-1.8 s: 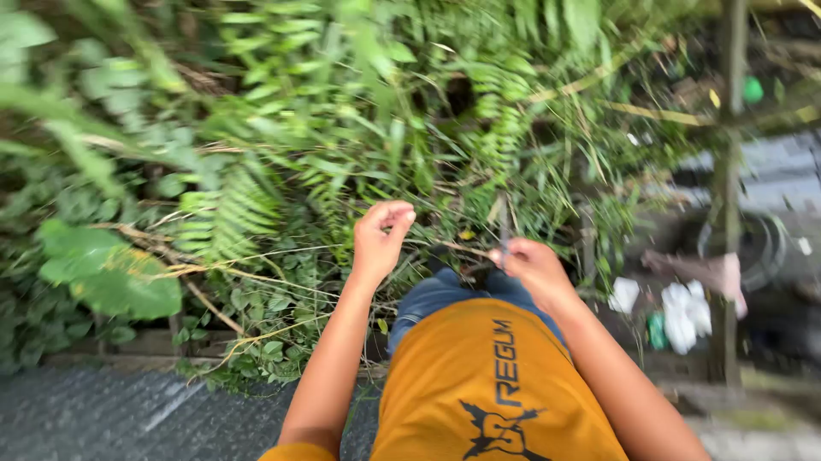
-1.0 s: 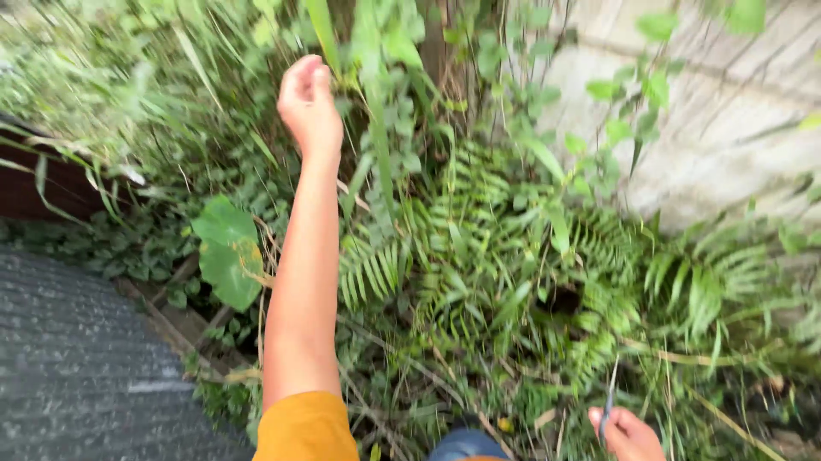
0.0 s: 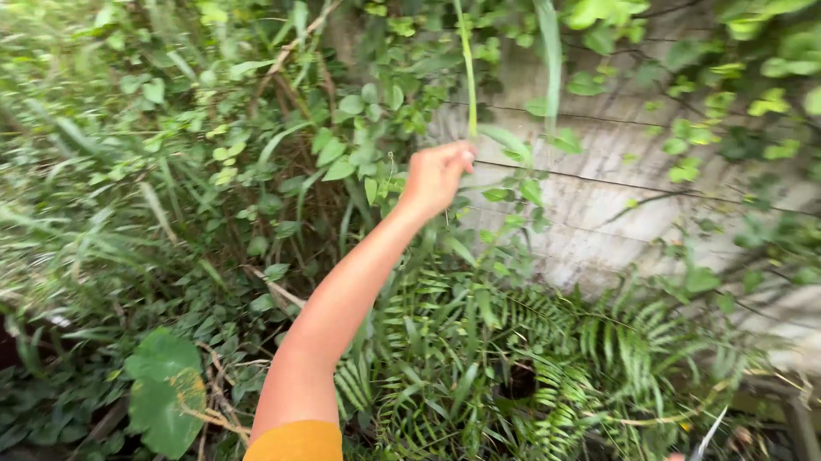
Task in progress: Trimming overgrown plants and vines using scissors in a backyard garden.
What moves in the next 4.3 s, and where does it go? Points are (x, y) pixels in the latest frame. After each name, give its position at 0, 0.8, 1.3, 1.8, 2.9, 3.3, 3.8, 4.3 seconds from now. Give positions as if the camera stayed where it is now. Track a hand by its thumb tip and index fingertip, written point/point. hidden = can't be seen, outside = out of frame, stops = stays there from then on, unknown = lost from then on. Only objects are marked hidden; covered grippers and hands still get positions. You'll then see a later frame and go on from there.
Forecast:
dark-handled scissors: (707, 438) (574, 247) (564, 266) hidden outside outside (545, 385) (503, 354)
long green grass stalk: (468, 70) (544, 220) (607, 231) hidden (538, 401) (534, 426) (523, 424) (530, 425)
left hand: (469, 158)/(474, 170) (566, 338)/(587, 332) (566, 353)/(580, 349) (604, 327)/(623, 311) (504, 403)/(495, 393) (514, 388)/(510, 387) (518, 404)/(511, 405) (526, 408)/(522, 410)
right hand: (702, 454)/(710, 460) (566, 274)/(586, 276) (564, 279)/(563, 283) unknown

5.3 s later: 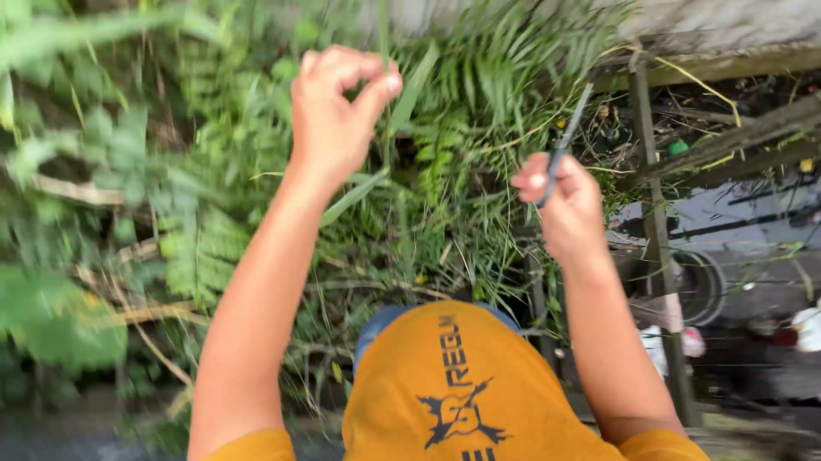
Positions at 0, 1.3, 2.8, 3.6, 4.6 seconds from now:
dark-handled scissors: (562, 147) outside (442, 143) (470, 176) (487, 208)
long green grass stalk: (386, 90) outside (400, 133) (430, 95) (418, 58)
left hand: (395, 80)/(389, 79) (535, 27)/outside (397, 129)/(395, 116) (434, 99)/(427, 92) (420, 41)/(407, 40)
right hand: (531, 177)/(527, 170) outside (439, 165)/(441, 195) (462, 188)/(463, 216) (472, 221)/(492, 243)

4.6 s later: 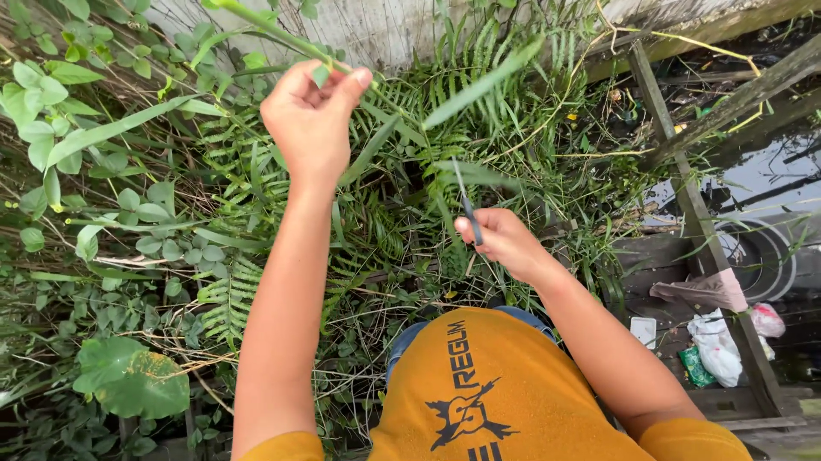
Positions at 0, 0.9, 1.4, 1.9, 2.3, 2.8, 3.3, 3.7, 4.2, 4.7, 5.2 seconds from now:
dark-handled scissors: (468, 207) (443, 177) (443, 194) (469, 174) (453, 171) (475, 158) (498, 133) (468, 141) (478, 159) (431, 205) (420, 192)
long green grass stalk: (366, 87) (386, 81) (368, 82) (355, 54) (360, 67) (357, 73) (389, 46) (372, 53) (283, 114) (272, 112) (282, 123)
left hand: (364, 73)/(352, 74) (390, 75)/(375, 77) (370, 71)/(358, 69) (350, 41)/(333, 44) (366, 64)/(350, 64) (360, 62)/(346, 63) outside/(335, 21) (342, 87)/(318, 59) (328, 132)/(328, 126) (319, 131)/(317, 125) (328, 139)/(328, 131)
right hand: (456, 222)/(480, 240) (431, 194)/(472, 201) (432, 213)/(465, 221) (460, 184)/(470, 213) (441, 172)/(457, 205) (459, 173)/(471, 187) (465, 142)/(499, 124) (435, 152)/(464, 133) (443, 177)/(462, 167) (422, 224)/(441, 242) (413, 215)/(433, 235)

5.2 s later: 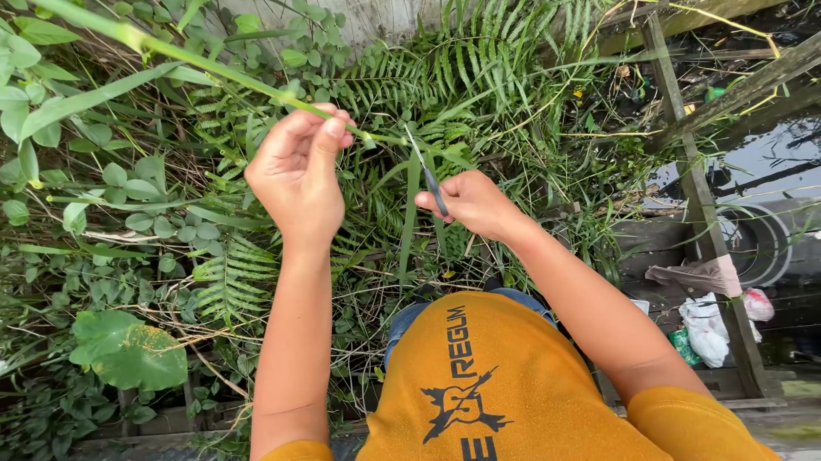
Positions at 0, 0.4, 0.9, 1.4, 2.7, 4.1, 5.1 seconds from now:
dark-handled scissors: (427, 174) (467, 207) (440, 183) (433, 166) (429, 154) (413, 170) (550, 255)
long green grass stalk: (282, 97) (242, 70) (302, 18) (271, 32) (236, 33) (308, 172) (380, 142)
left hand: (333, 116)/(333, 109) (266, 69)/(256, 71) (288, 3)/(271, 15) (298, 32)/(279, 32) (191, 20)/(168, 38) (394, 181)/(384, 164) (352, 151)/(349, 145)
right hand: (420, 198)/(440, 220) (450, 225)/(476, 240) (426, 200)/(443, 222) (417, 177)/(441, 205) (414, 164)/(433, 192) (418, 185)/(408, 159) (528, 248)/(525, 251)

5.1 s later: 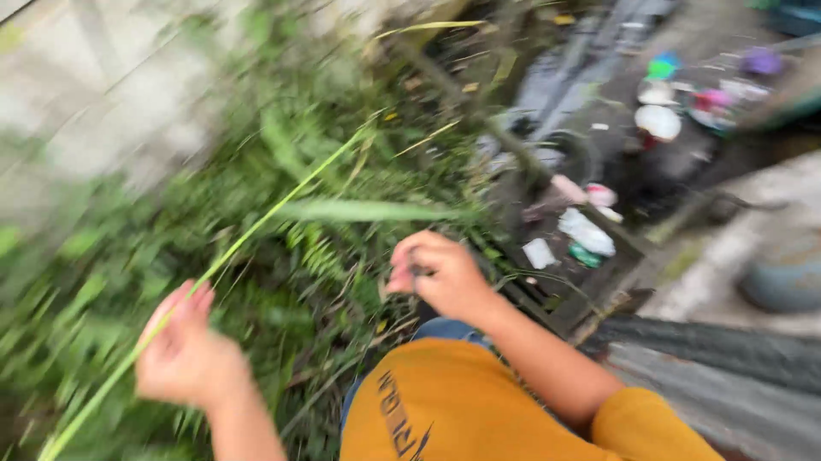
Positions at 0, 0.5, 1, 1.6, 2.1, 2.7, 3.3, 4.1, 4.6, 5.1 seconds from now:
dark-handled scissors: (417, 271) (346, 269) (312, 263) (355, 266) (320, 285) (308, 248) (315, 253) (316, 262) (309, 250) (319, 252)
long green grass stalk: (212, 271) (126, 371) (125, 390) (84, 386) (94, 383) (118, 403) (63, 432) (25, 429) (54, 363) (76, 359)
left hand: (187, 297)/(180, 294) (168, 318)/(166, 316) (168, 336)/(169, 330) (93, 364)/(98, 361) (87, 372)/(94, 377) (99, 406)/(107, 424) (99, 383)/(102, 397) outside/(2, 439) (46, 345)/(56, 373) (89, 337)/(95, 369)
right hand: (397, 277)/(397, 281) (335, 296)/(367, 301) (307, 293)/(353, 293) (343, 285)/(369, 300) (305, 307)/(337, 314) (305, 271)/(345, 270) (317, 273)/(347, 272) (313, 285)/(350, 260) (305, 270)/(348, 258) (320, 271)/(354, 257)

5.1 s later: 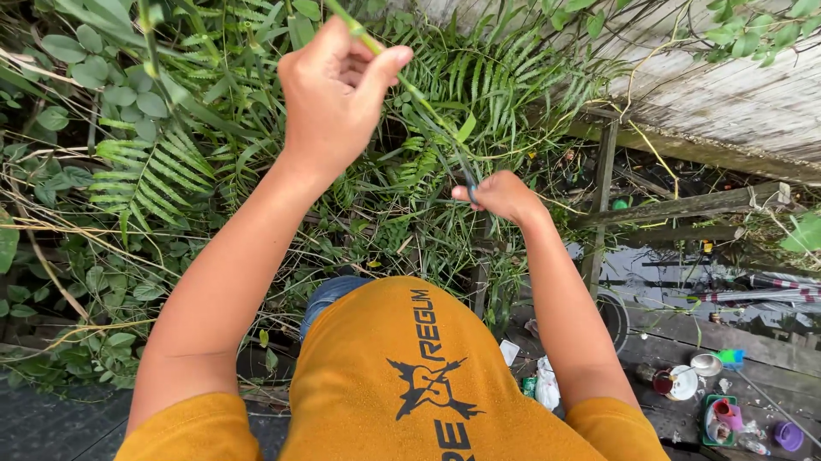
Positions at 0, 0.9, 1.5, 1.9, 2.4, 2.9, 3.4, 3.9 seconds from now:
dark-handled scissors: (468, 179) (454, 174) (491, 181) (477, 174) (478, 121) (462, 142) (471, 152) (442, 150)
long green grass stalk: (378, 51) (280, 84) (242, 91) (277, 81) (254, 100) (255, 99) (243, 105) (260, 113)
left hand: (403, 50)/(373, 72) (270, 66)/(267, 73) (177, 68)/(174, 82) (137, 80)/(142, 91) (135, 86)/(147, 100) (155, 86)/(164, 98) (155, 93)/(166, 104) (183, 97)/(191, 105)
right hand: (453, 191)/(481, 211) (434, 183)/(473, 199) (477, 179)/(470, 209) (465, 175)/(453, 199) (459, 126)/(459, 161) (444, 152)/(444, 175) (454, 157)/(447, 188) (422, 162)/(431, 193)

